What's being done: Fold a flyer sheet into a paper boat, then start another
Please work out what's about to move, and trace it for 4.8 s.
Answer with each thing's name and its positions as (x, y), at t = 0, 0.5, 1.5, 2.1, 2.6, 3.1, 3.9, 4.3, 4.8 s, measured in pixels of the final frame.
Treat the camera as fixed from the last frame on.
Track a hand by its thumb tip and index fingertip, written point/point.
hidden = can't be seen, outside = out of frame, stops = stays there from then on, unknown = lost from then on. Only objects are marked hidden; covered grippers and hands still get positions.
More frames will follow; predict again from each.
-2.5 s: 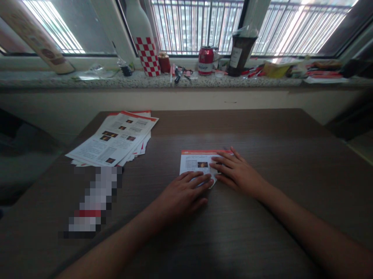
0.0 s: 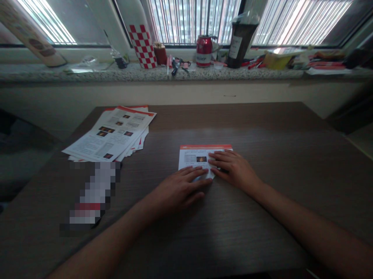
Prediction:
left hand: (202, 195)/(213, 182) (203, 194)/(213, 182) (205, 193)/(211, 182) (205, 190)/(211, 181) (205, 190)/(214, 176) (205, 191)/(214, 175) (206, 193)/(214, 174) (206, 195)/(213, 177) (205, 196)/(213, 179)
right hand: (214, 169)/(207, 163) (213, 169)/(206, 163) (213, 168)/(207, 160) (213, 169)/(207, 161) (215, 170)/(206, 162) (215, 170)/(205, 160) (216, 169)/(210, 163) (216, 172)/(216, 173) (222, 158)/(223, 160)

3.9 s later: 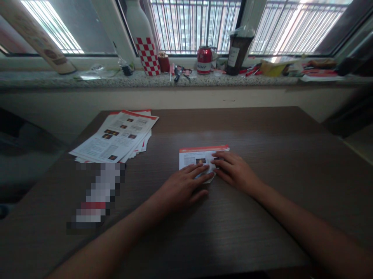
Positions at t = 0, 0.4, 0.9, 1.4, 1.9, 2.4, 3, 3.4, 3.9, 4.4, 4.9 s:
folded white flyer with red stripe: (202, 163) (201, 162) (201, 163) (201, 163) (194, 164) (194, 164) (194, 164) (194, 164) (194, 163) (197, 161) (197, 161)
right hand: (217, 171)/(210, 164) (216, 173)/(216, 174) (222, 160)/(223, 162) (229, 151)/(229, 152) (219, 171)/(211, 165) (214, 170)/(213, 167) (214, 161)/(215, 162) (215, 143)/(217, 145) (216, 138)/(217, 139) (217, 183)/(205, 166) (220, 170)/(214, 151)

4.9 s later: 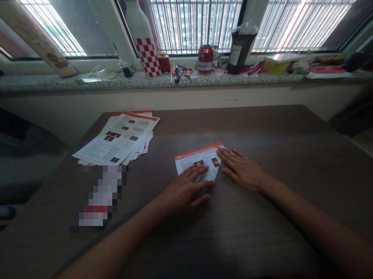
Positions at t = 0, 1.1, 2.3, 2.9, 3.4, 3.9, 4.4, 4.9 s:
left hand: (209, 198)/(214, 184) (209, 198)/(216, 186) (195, 192)/(204, 181) (195, 187)/(203, 181) (182, 191)/(196, 178) (184, 185)/(195, 176) (184, 181)/(195, 173) (186, 174)/(191, 174)
right hand: (222, 171)/(216, 152) (215, 178)/(206, 162) (217, 181)/(208, 169) (219, 185)/(210, 177) (220, 184)/(212, 175) (219, 184)/(212, 175) (219, 184)/(210, 177) (219, 186)/(207, 178)

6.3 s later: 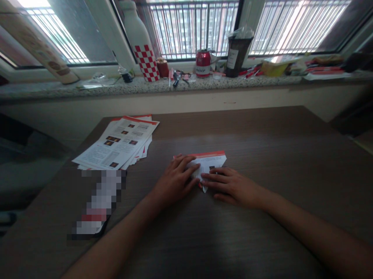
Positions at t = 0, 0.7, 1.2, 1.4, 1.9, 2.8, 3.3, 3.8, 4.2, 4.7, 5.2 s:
left hand: (197, 178)/(200, 166) (198, 199)/(206, 183) (201, 202)/(210, 182) (201, 202)/(210, 181) (202, 201)/(210, 180) (203, 198)/(208, 179) (204, 195)/(208, 174) (205, 194)/(207, 174) (204, 195)/(209, 175) (205, 202)/(212, 184) (206, 206)/(214, 189)
right hand: (215, 198)/(201, 183) (217, 192)/(207, 176) (215, 191)/(206, 171) (215, 191)/(206, 170) (215, 188)/(206, 170) (215, 187)/(206, 169) (215, 187)/(205, 171) (215, 186)/(204, 170) (215, 182)/(206, 168) stops

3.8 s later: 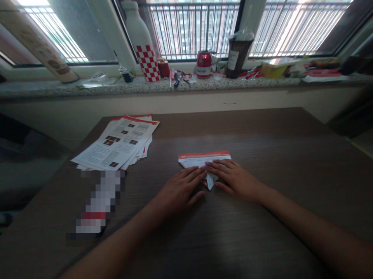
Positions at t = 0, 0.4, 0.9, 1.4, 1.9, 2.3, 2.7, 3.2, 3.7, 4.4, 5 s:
left hand: (206, 194)/(208, 174) (205, 195)/(210, 175) (206, 202)/(212, 184) (206, 206)/(215, 189) (208, 209)/(216, 191) (206, 205)/(215, 189) (206, 203)/(215, 187) (205, 202)/(213, 187) (204, 200)/(213, 186) (207, 203)/(216, 186) (204, 198)/(213, 184)

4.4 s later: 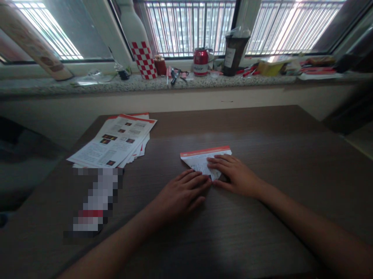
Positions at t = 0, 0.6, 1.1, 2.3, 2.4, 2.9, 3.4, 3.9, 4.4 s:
left hand: (205, 199)/(214, 182) (201, 195)/(211, 181) (198, 190)/(204, 176) (191, 182)/(197, 171) (190, 181)/(197, 171) (191, 184)/(197, 171) (195, 188)/(200, 174) (200, 194)/(206, 179) (205, 198)/(213, 183)

